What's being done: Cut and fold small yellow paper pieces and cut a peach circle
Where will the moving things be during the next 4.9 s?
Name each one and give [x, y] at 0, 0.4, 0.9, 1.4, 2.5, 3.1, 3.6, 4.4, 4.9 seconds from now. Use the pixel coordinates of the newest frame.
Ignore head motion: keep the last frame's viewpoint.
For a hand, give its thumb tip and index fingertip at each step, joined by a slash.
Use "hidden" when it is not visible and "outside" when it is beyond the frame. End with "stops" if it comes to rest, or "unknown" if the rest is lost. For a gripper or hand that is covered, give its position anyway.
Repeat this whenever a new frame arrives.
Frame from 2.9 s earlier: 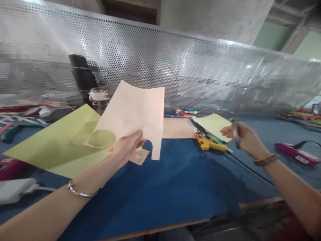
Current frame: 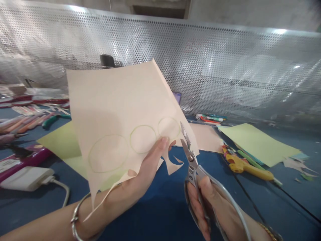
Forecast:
peach paper sheet with traced circles: hidden [126, 120] [126, 118] hidden [135, 111] [140, 106] [146, 105] [152, 107] [157, 103]
silver scissors: [194, 165] [194, 164] [193, 165] [194, 163] [196, 161] [195, 160] [194, 160] [197, 158] [197, 158]
right hand: [199, 174]/[195, 207] [197, 175]/[195, 213] [196, 179]/[196, 216] [199, 174]/[194, 208] [199, 173]/[204, 201] [196, 170]/[203, 196] [194, 172]/[200, 192] [201, 166]/[200, 187] [200, 169]/[206, 193]

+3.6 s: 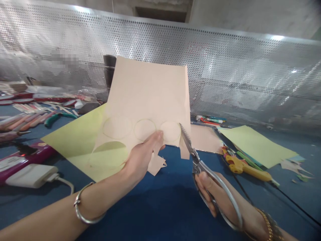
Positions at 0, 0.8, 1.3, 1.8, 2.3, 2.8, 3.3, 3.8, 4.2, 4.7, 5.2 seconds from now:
peach paper sheet with traced circles: [149, 106] [156, 108] [160, 104] [166, 103] [170, 102] [177, 94] [176, 100] [179, 106] [183, 100] [188, 106] [184, 104]
left hand: [160, 135]/[162, 135] [165, 138]/[169, 142] [162, 139]/[164, 144] [160, 133]/[158, 141] [156, 131]/[154, 138] [159, 126]/[157, 131] [161, 129]/[159, 133] [164, 132]/[161, 136] [163, 132]/[159, 137] [161, 132]/[160, 132] [157, 125]/[153, 131]
right hand: [196, 171]/[201, 191] [203, 165]/[201, 186] [202, 168]/[207, 192] unknown

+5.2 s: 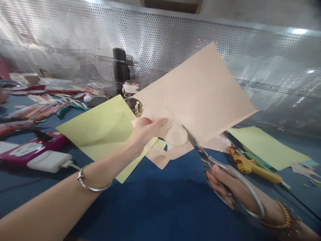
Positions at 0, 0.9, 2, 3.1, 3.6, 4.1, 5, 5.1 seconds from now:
peach paper sheet with traced circles: [196, 99] [164, 112] [182, 109] [176, 112] [178, 114] [181, 115] [184, 113] [186, 113]
left hand: [167, 119]/[162, 125] [180, 132]/[178, 131] [177, 132]/[160, 149] [179, 129]/[173, 137] [180, 132]/[177, 137] [180, 134]/[176, 138] [179, 135]/[171, 141] [180, 135]/[170, 142]
right hand: [209, 165]/[217, 187] [206, 170]/[213, 192] [211, 171]/[219, 190] [209, 172]/[222, 190] [212, 172]/[219, 188] [211, 172]/[220, 188] [210, 175]/[223, 189] [210, 176]/[223, 188]

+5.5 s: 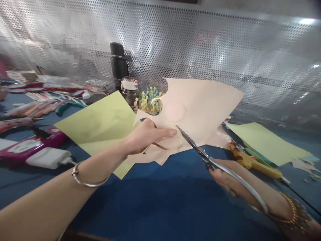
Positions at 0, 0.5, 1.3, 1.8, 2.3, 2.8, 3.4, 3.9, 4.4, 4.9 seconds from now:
peach paper sheet with traced circles: [196, 112] [196, 111] [207, 130] [211, 131] [211, 134] [219, 132] [231, 131] [235, 135] [236, 133] [239, 134]
silver scissors: [206, 158] [205, 158] [203, 159] [203, 160] [205, 162] [206, 150] [203, 154] stops
left hand: [177, 132]/[157, 137] [177, 134]/[162, 140] [181, 142]/[168, 146] [181, 144]/[174, 149] [180, 146]/[171, 152] [183, 132]/[180, 131] [186, 130]/[183, 135] [189, 133]/[190, 140] [189, 133]/[188, 139] [188, 132]/[187, 139]

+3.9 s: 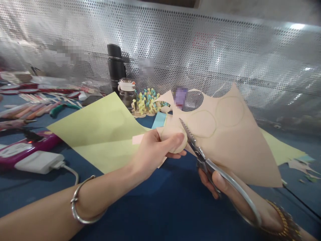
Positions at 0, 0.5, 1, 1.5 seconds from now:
peach paper sheet with traced circles: [232, 137] [233, 135] [235, 136] [237, 131]
left hand: [185, 135]/[187, 142] [185, 135]/[184, 141] [185, 134]/[184, 141] [182, 132]/[180, 140]
right hand: [211, 173]/[208, 188] [211, 174]/[213, 188] [209, 173]/[214, 188] [208, 172]/[218, 186]

